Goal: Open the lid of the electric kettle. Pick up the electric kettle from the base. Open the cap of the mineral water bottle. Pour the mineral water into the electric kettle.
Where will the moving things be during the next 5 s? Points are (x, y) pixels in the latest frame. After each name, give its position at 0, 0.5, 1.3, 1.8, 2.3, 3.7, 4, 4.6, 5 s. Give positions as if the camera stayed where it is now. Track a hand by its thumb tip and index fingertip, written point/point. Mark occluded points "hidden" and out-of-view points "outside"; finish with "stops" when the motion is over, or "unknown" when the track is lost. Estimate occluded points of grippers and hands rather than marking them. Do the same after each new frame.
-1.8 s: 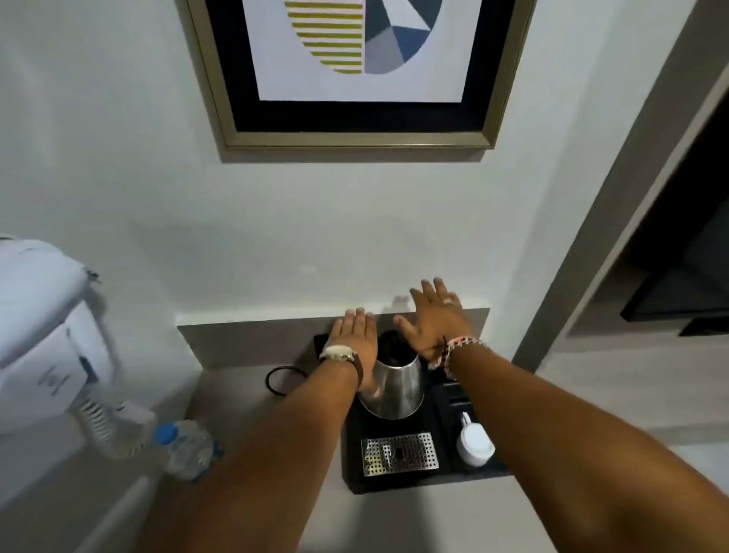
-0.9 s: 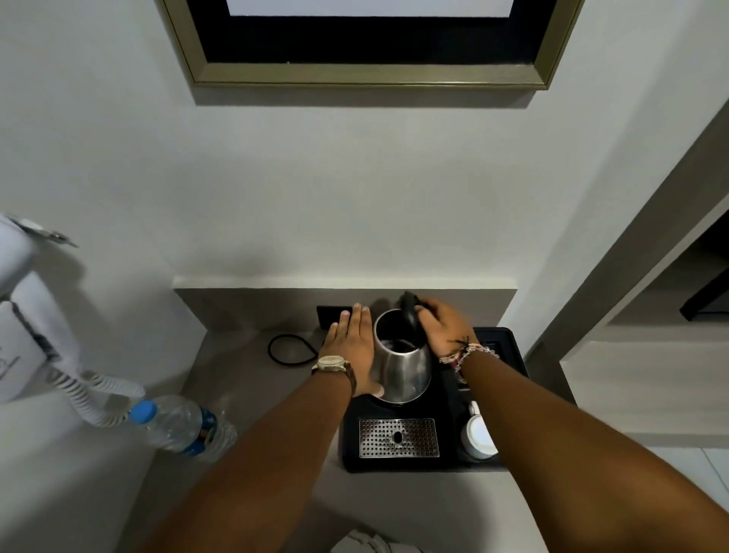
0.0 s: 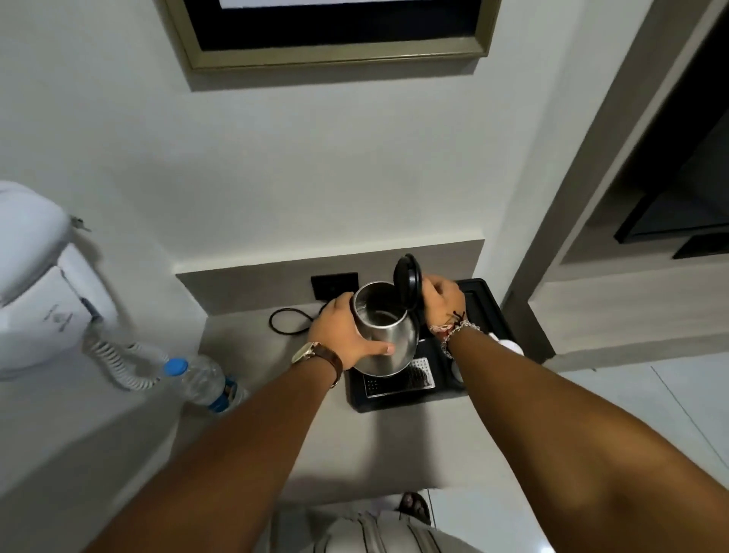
steel electric kettle with black lid: (383, 330) (357, 462) (353, 455) stops
clear plastic water bottle: (207, 384) (207, 384) (207, 384) (207, 384) (210, 397) (262, 407) (269, 424) (253, 421) (251, 420)
blue bottle cap: (175, 366) (175, 366) (175, 366) (175, 366) (179, 362) (310, 463) stops
left hand: (398, 350)/(363, 301) (364, 500)/(335, 416) (355, 498)/(331, 414) (238, 428)/(225, 389) (184, 365)/(174, 354) (265, 428)/(257, 390) (275, 441)/(295, 404) (269, 425)/(288, 408) (268, 426)/(285, 408)
right hand: (418, 274)/(408, 294) (400, 412)/(400, 439) (363, 471)/(404, 410) (342, 462)/(389, 419) stops

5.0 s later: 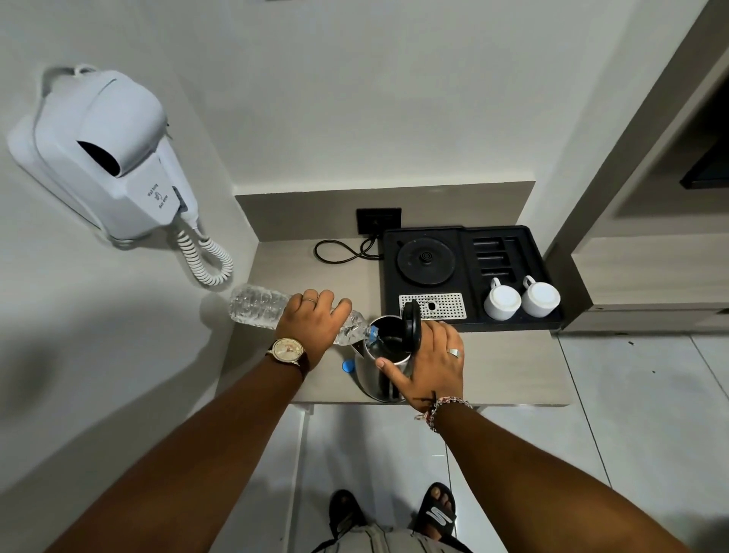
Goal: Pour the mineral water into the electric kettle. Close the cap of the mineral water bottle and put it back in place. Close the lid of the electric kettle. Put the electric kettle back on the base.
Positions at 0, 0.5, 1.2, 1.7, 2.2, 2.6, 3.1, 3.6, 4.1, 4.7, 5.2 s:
steel electric kettle with black lid: (386, 359) (385, 358) (384, 356) (384, 355) (385, 359) (383, 361) (383, 361) (392, 361) (394, 358) (383, 345) (438, 232)
clear plastic water bottle: (302, 316) (310, 326) (289, 325) (292, 329) (292, 329) (290, 331) (291, 331) (286, 326) (286, 326) (286, 326) hidden
blue bottle cap: (349, 366) (349, 366) (349, 366) (348, 372) (347, 380) (272, 294) (270, 297) stops
left hand: (317, 320)/(333, 308) (316, 333)/(337, 305) (313, 354)/(280, 325) (341, 374)/(343, 361) (347, 384)/(337, 369) (259, 298)/(263, 288) (271, 311)/(280, 288) (390, 345)/(390, 299) (391, 387)/(380, 306) (380, 366)/(392, 285) (443, 254)/(434, 187)
right hand: (383, 354)/(422, 328) (382, 354)/(421, 328) (382, 353)/(421, 329) (382, 353)/(420, 328) (383, 355)/(422, 331) (382, 357)/(420, 334) (381, 358)/(421, 330) (383, 375)/(415, 325) (382, 376)/(409, 322) (374, 358)/(412, 304) (433, 241)/(458, 195)

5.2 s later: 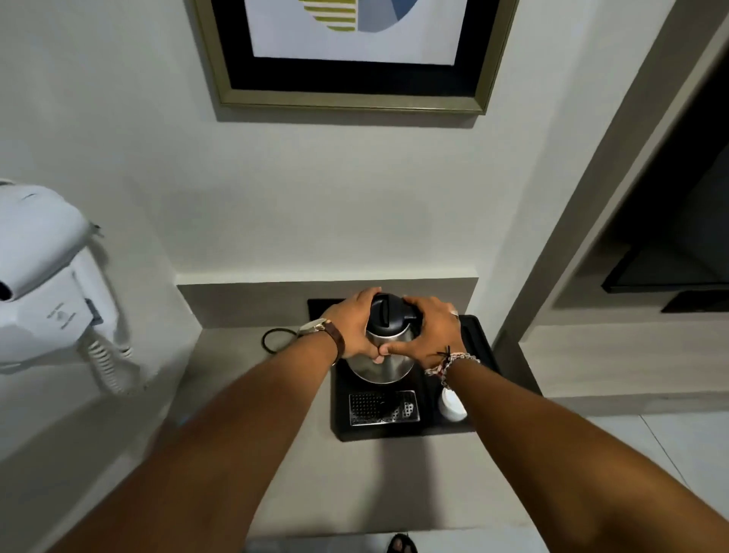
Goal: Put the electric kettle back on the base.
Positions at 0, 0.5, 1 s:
right hand: (378, 350)/(403, 300) (383, 334)/(398, 294) (393, 342)/(403, 297)

